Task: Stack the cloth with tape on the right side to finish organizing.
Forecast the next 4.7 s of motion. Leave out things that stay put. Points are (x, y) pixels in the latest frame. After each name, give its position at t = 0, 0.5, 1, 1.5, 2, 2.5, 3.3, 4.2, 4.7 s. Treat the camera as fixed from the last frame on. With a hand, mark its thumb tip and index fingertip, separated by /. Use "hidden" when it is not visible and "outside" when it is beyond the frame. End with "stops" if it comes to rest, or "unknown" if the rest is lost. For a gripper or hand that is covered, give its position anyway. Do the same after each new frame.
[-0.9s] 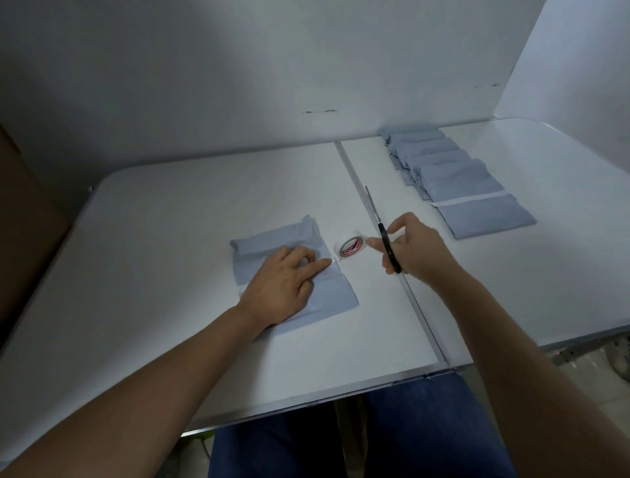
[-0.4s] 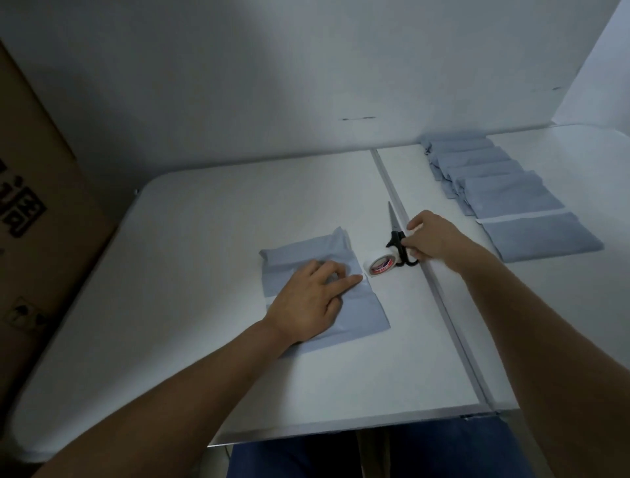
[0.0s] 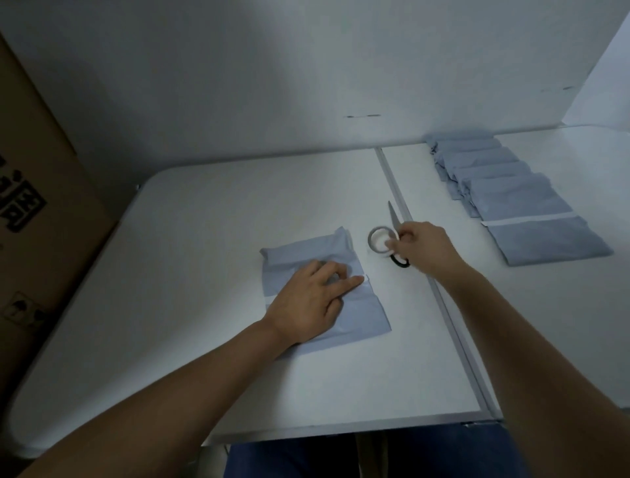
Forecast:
white tape roll: (382, 239) (380, 222) stops
folded blue-grey cloth: (323, 290) (323, 290) (323, 290) (323, 290) (311, 292) (315, 285) (314, 284) (441, 275) (551, 200)
left hand: (340, 295)/(359, 276) (339, 293)/(347, 288) (317, 310)/(323, 282) (253, 333)/(251, 298) (251, 307)/(259, 310) (269, 292)/(273, 291) (268, 287)/(275, 292) (379, 254)/(382, 258) (511, 180)/(515, 185)
right hand: (388, 241)/(394, 245) (350, 286)/(344, 272) (321, 326)/(347, 275) (317, 322)/(354, 275) (318, 321)/(354, 274) (388, 274)/(389, 268) (349, 279)/(349, 287) (499, 229)/(497, 240) (607, 168)/(593, 179)

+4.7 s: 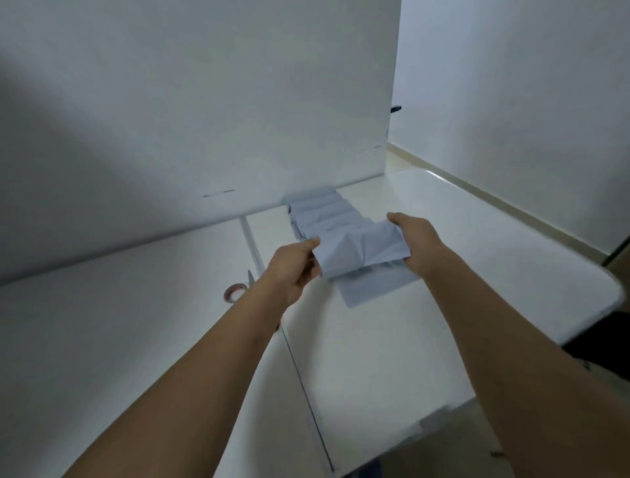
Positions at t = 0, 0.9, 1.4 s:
folded blue-grey cloth: (361, 247) (369, 274) (376, 268)
left hand: (319, 241)/(325, 244) (357, 300)/(356, 272) (357, 290)/(353, 263)
right hand: (386, 217)/(383, 225) (358, 285)/(364, 257) (356, 272)/(362, 245)

